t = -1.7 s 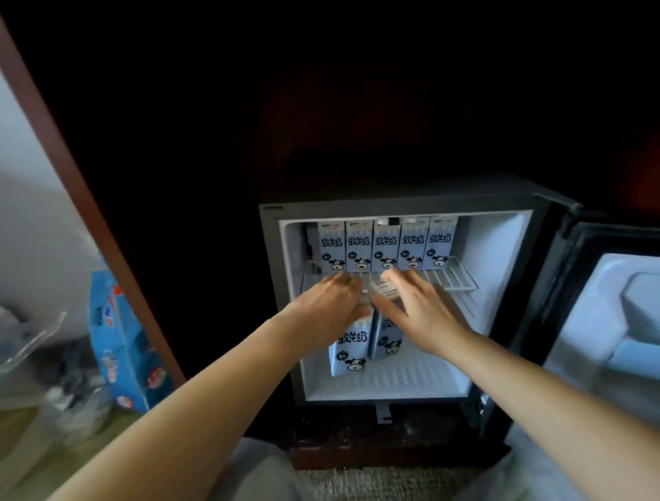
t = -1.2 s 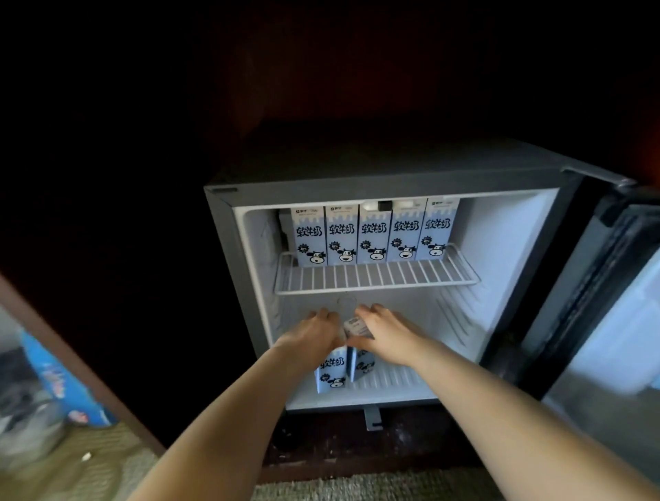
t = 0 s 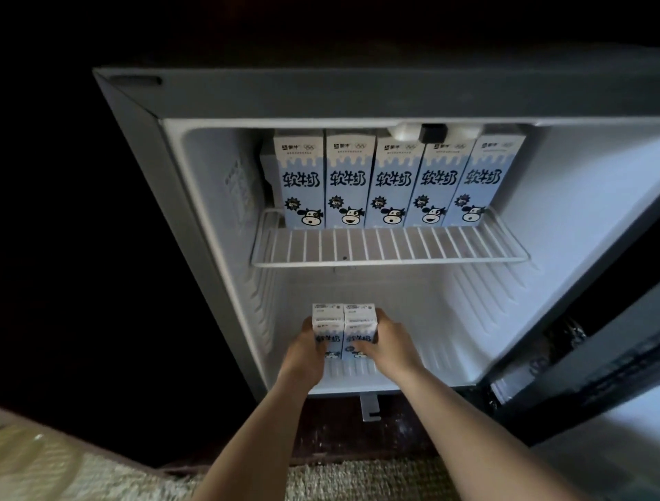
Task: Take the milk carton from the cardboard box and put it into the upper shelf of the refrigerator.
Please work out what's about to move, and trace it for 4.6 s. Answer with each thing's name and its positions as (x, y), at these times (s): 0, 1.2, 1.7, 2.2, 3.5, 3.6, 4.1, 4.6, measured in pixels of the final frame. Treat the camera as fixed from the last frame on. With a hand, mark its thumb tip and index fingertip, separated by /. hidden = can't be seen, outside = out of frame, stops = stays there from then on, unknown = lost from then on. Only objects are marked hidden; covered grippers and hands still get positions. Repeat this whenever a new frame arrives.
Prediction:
blue and white milk carton: (328, 331) (327, 296) stops
blue and white milk carton: (359, 331) (353, 294) stops
left hand: (322, 337)/(319, 316) (327, 337)/(322, 339) (267, 371)/(259, 364) outside unknown
right hand: (351, 342)/(360, 314) (353, 326)/(364, 330) (312, 367)/(324, 384) outside unknown

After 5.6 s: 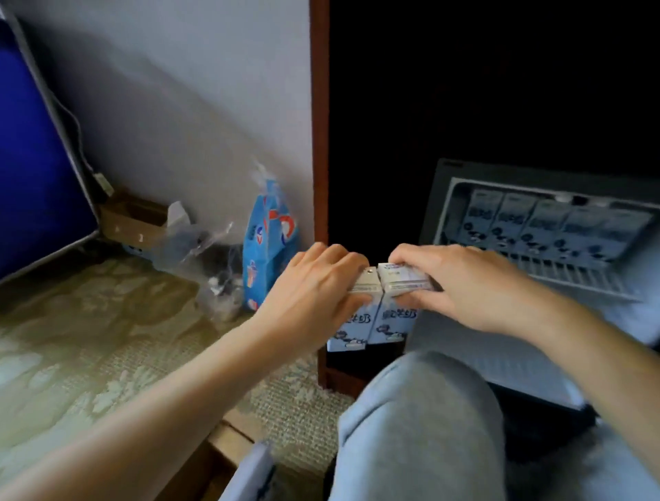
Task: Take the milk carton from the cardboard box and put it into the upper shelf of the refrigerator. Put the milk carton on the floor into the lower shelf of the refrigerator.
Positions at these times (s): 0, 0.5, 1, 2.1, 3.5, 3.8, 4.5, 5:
blue and white milk carton: (456, 304) (456, 304) (456, 304) (461, 316) (461, 311) (465, 313) (500, 313) (500, 313)
blue and white milk carton: (355, 313) (497, 317) (501, 341) (512, 326) (509, 309) (525, 315) stops
blue and white milk carton: (398, 305) (535, 320) (527, 347) (533, 341) (524, 327) (526, 325) hidden hidden
left hand: (373, 293)/(365, 264) (519, 296)/(513, 275) (512, 327)/(511, 310) (499, 294)/(491, 293) (475, 290)/(474, 297) (489, 293)/(482, 286) (591, 307)/(575, 309) outside
right hand: (385, 297)/(383, 272) (527, 309)/(535, 294) (526, 334)/(522, 318) (524, 325)/(524, 313) (513, 311)/(513, 300) (515, 310)/(513, 295) (608, 326)/(611, 318) outside

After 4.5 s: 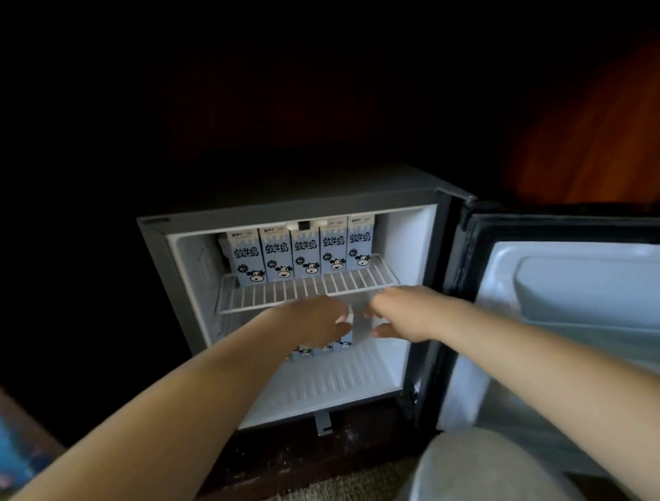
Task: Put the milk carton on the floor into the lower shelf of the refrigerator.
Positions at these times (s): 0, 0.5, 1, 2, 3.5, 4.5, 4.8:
blue and white milk carton: hidden hidden outside outside outside (266, 275) (254, 270)
blue and white milk carton: hidden hidden outside outside outside (307, 268) (280, 264)
left hand: (351, 321)/(345, 323) (556, 385)/(533, 373) outside outside outside/(635, 486) (264, 269)/(248, 234) (250, 260)/(238, 233)
right hand: (370, 330)/(373, 318) (584, 400)/(571, 377) outside outside outside (308, 273)/(310, 242) (282, 270)/(282, 240)

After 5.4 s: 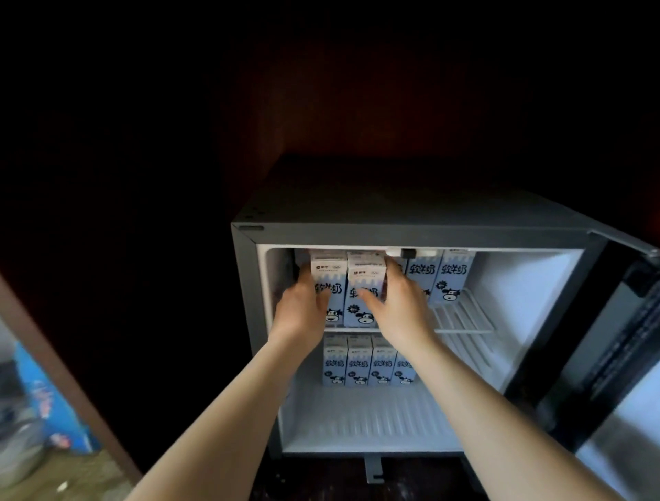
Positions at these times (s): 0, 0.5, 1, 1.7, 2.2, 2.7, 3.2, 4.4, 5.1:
blue and white milk carton: (365, 289) (363, 286) (361, 285) (354, 278) stops
left hand: (323, 283)/(312, 259) (324, 305)/(324, 282) (328, 302)/(318, 291) (470, 400)/(443, 403) outside outside outside outside outside
right hand: (357, 285)/(374, 267) (353, 306)/(366, 306) (356, 302)/(370, 308) (522, 405)/(524, 389) outside outside outside outside outside

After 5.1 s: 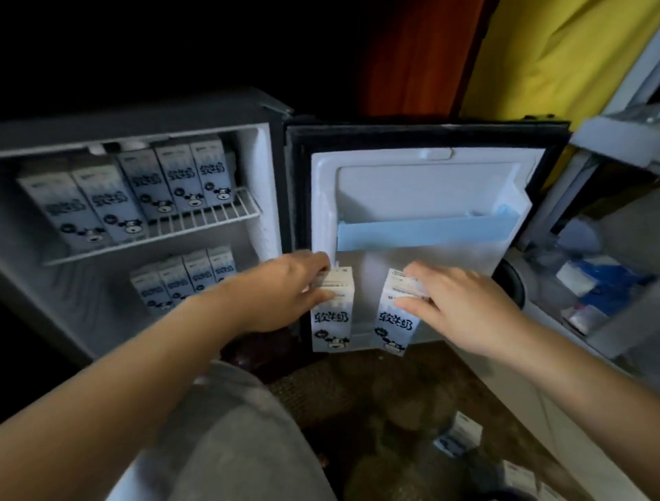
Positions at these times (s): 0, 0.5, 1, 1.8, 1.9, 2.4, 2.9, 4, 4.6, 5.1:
blue and white milk carton: (332, 309) (186, 221) (151, 195) (161, 198) stops
blue and white milk carton: (398, 312) (252, 205) (184, 186) (190, 190) (193, 192) (194, 194) (194, 192) (194, 185) stops
left hand: (338, 290)/(323, 284) (177, 206)/(169, 179) (139, 190)/(125, 165) (124, 195)/(123, 157) (129, 201)/(123, 159) (154, 229)/(147, 218) (144, 256)/(157, 233) (287, 251)/(274, 260) (455, 370)/(438, 361) (453, 455)/(438, 454)
right hand: (389, 294)/(401, 276) (253, 198)/(260, 178) (182, 187)/(178, 164) (190, 188)/(182, 144) (194, 190)/(191, 149) (193, 213)/(211, 212) (188, 205)/(210, 219) (320, 248)/(326, 250) (466, 363)/(466, 366) (473, 444)/(479, 437)

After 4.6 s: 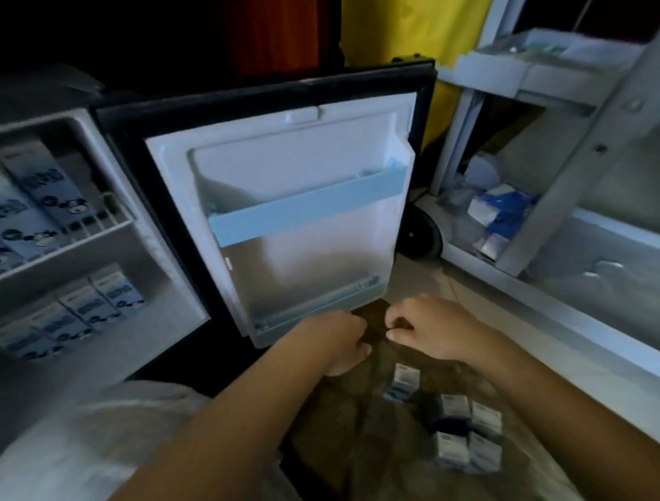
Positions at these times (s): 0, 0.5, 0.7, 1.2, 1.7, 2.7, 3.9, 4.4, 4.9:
blue and white milk carton: (402, 382) (402, 382) (400, 380) (395, 383) (369, 351) (6, 207) (60, 194) (61, 194) (37, 192)
left hand: (372, 339)/(358, 333) (394, 411)/(383, 413) (392, 424)/(381, 431) (380, 418)/(370, 413) (369, 366)/(362, 334) (60, 235)/(23, 251) (37, 225)/(49, 231) (40, 230)/(51, 231) (40, 230)/(50, 239)
right hand: (382, 329)/(384, 330) (414, 391)/(419, 382) (408, 391)/(408, 363) (396, 377)/(400, 365) (363, 329)/(358, 313) outside/(37, 182) (65, 200)/(89, 194) (85, 210)/(101, 210) (78, 213)/(89, 223)

